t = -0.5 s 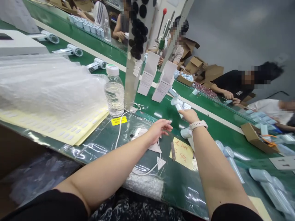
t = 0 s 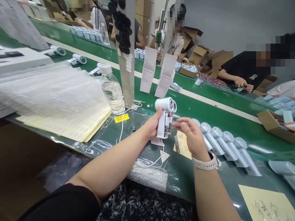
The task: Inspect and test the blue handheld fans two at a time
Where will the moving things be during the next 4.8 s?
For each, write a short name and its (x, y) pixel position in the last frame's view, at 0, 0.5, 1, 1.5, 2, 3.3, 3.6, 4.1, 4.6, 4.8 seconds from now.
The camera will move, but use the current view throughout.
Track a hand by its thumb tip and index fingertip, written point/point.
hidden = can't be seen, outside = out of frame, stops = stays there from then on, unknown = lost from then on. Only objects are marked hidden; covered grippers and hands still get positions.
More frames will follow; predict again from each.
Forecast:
light blue handheld fan: (162, 116) (157, 107) (157, 108) (156, 107) (155, 107) (171, 109) (167, 112) stops
light blue handheld fan: (171, 114) (167, 106) (170, 107) (169, 106) (169, 106) (195, 114) (196, 118) stops
white charging cable: (152, 165) (153, 162) (156, 163) (157, 163) (156, 162) (154, 159) stops
left hand: (161, 103)/(171, 115) (150, 95)/(162, 105) (148, 94)/(160, 112) (147, 96)/(160, 113) (145, 95)/(158, 112) (167, 107)/(170, 112) (165, 105)/(168, 113) (174, 122)/(171, 112) (172, 121)/(171, 112) (172, 121)/(170, 112)
right hand: (178, 123)/(174, 125) (163, 134)/(166, 135) (159, 132)/(160, 139) (161, 129)/(158, 137) (164, 128)/(162, 136) (175, 128)/(178, 121) (178, 126)/(180, 123) stops

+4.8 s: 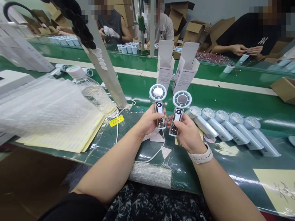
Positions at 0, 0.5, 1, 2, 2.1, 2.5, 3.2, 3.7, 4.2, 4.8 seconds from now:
light blue handheld fan: (159, 105) (161, 106) (161, 107) (165, 107) (166, 107) (162, 112) (170, 111) (171, 111) (169, 111) (167, 121)
light blue handheld fan: (179, 112) (179, 113) (178, 114) (184, 113) (185, 112) (185, 115) (192, 113) (189, 115) (187, 114) (192, 117)
left hand: (165, 115)/(163, 105) (167, 112)/(163, 108) (168, 112)/(165, 108) (165, 109)/(163, 107) (165, 111)/(163, 107) (172, 121)/(169, 112) (168, 116)/(168, 109) (169, 116)/(167, 110) (170, 121)/(168, 109) (175, 125)/(171, 119)
right hand: (172, 120)/(174, 115) (174, 117)/(174, 116) (174, 118)/(173, 116) (191, 109)/(179, 110) (192, 109)/(182, 109) (191, 112)/(183, 113) (200, 111)/(193, 107) (190, 113)/(188, 107) (180, 118)/(186, 109) (179, 127)/(190, 110)

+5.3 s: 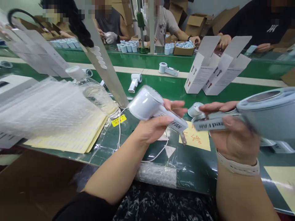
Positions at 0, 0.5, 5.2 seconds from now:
light blue handheld fan: (156, 109) (141, 98) (173, 126)
light blue handheld fan: (249, 117) hidden (165, 133)
left hand: (177, 119)/(171, 112) (153, 108)/(151, 106) unknown

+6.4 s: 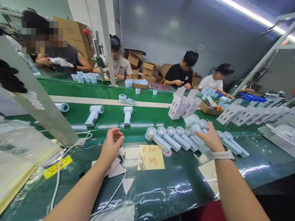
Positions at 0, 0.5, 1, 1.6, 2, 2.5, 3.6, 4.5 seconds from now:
light blue handheld fan: (195, 126) (209, 139) (200, 142) stops
light blue handheld fan: (203, 127) (216, 137) (210, 140) stops
light blue handheld fan: (94, 115) (94, 115) (94, 115) (99, 117) (99, 133) (108, 146) (87, 141) (85, 142)
light blue handheld fan: (128, 115) (128, 115) (128, 115) (111, 114) (113, 125) (118, 140) (102, 135) (101, 136)
white charging cable: (113, 196) (113, 196) (113, 196) (113, 196) (113, 196) (113, 196) (112, 207) (112, 200)
left hand: (122, 136)/(118, 131) (123, 137)/(120, 133) (124, 140)/(123, 136) (103, 139)/(99, 137) (102, 135)/(108, 135) (115, 132)/(123, 140) (74, 137)/(104, 141) (71, 135)/(101, 141)
right hand: (193, 131)/(206, 122) (211, 139)/(215, 131) (162, 129)/(161, 124) (102, 125)/(109, 121) (113, 132)/(115, 136) (129, 144)/(127, 148) (108, 162)/(113, 171) (118, 154)/(120, 164)

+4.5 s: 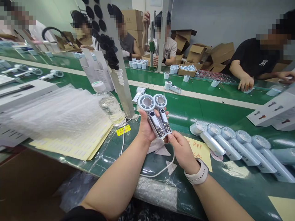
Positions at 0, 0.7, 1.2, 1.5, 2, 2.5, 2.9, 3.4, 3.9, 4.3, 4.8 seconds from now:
light blue handheld fan: (151, 114) (182, 132) (185, 136) (169, 128) (164, 124) (167, 123) (182, 134) (185, 134) (163, 124) (168, 119) (172, 114)
light blue handheld fan: (162, 112) (193, 134) (198, 143) (191, 130) (182, 123) (187, 125) (195, 139) (198, 138) (184, 124) (183, 118) (199, 120)
small white wiping cloth: (158, 147) (193, 128) (193, 129) (191, 136) (183, 136) (187, 129) (199, 127) (211, 123) (194, 131) (181, 136) (164, 144)
left hand: (141, 105)/(157, 117) (170, 118)/(178, 137) (171, 124)/(181, 143) (155, 118)/(171, 137) (154, 111)/(166, 126) (158, 111)/(169, 128) (171, 121)/(180, 140) (171, 120)/(180, 139) (153, 112)/(165, 128) (164, 116)/(170, 121) (171, 116)/(171, 115)
right hand: (168, 134)/(168, 143) (197, 122)/(194, 119) (198, 118)/(187, 121) (189, 119)/(188, 127) (181, 125)/(176, 128) (188, 125)/(183, 124) (192, 127)/(188, 115) (203, 116)/(191, 123) (182, 125)/(177, 128) (181, 126)/(182, 119) (186, 126)/(185, 123)

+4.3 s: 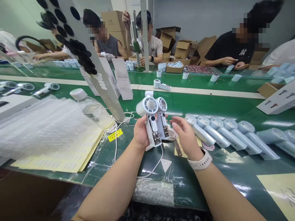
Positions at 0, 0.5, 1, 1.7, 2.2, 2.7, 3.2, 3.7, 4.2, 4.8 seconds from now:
light blue handheld fan: (151, 119) (155, 113) (156, 114) (157, 116) (157, 114) (158, 116) (164, 118) (158, 119) (159, 119) (165, 118)
light blue handheld fan: (162, 117) (178, 116) (178, 117) (179, 117) (177, 118) (177, 119) (181, 119) (180, 122) (184, 121) (183, 119)
small white wiping cloth: (171, 133) (154, 143) stops
left hand: (149, 116)/(157, 120) (157, 115)/(159, 114) (164, 124)/(162, 115) (163, 124)/(160, 116) (164, 120)/(160, 115) (164, 122)/(161, 116) (161, 118)/(159, 117) (165, 124)/(165, 117) (155, 110)/(166, 118) (164, 117)/(166, 115)
right hand: (170, 124)/(171, 116) (173, 123)/(173, 120) (173, 125)/(172, 119) (174, 123)/(174, 119) (174, 122)/(174, 120) (173, 123)/(174, 121) (187, 113)/(175, 118) (184, 115)/(177, 121) (188, 117)/(181, 118) (187, 114)/(186, 109)

